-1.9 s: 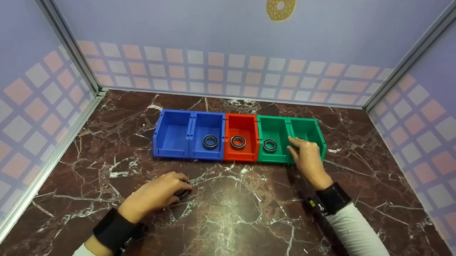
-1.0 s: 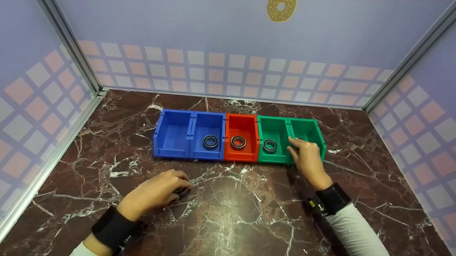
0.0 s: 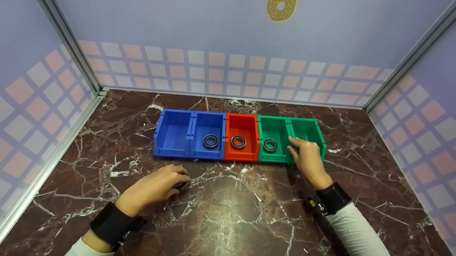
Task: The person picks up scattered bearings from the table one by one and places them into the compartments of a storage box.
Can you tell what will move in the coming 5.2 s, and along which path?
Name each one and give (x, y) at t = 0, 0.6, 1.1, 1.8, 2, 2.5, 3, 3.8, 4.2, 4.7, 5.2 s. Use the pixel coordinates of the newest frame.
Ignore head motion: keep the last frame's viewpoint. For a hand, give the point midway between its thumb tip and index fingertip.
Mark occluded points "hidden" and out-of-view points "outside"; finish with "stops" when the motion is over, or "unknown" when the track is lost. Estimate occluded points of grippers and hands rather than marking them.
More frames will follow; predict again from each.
black ring bearing: (179, 185) (179, 180) (178, 176) (177, 169) (176, 168) (174, 163) (174, 158) (172, 148) (172, 143) (172, 139) (172, 134)
left hand: (182, 184) (182, 180) (181, 178) (181, 170) (181, 168) (178, 162) (178, 157) (178, 147) (177, 141) (176, 137) (178, 132)

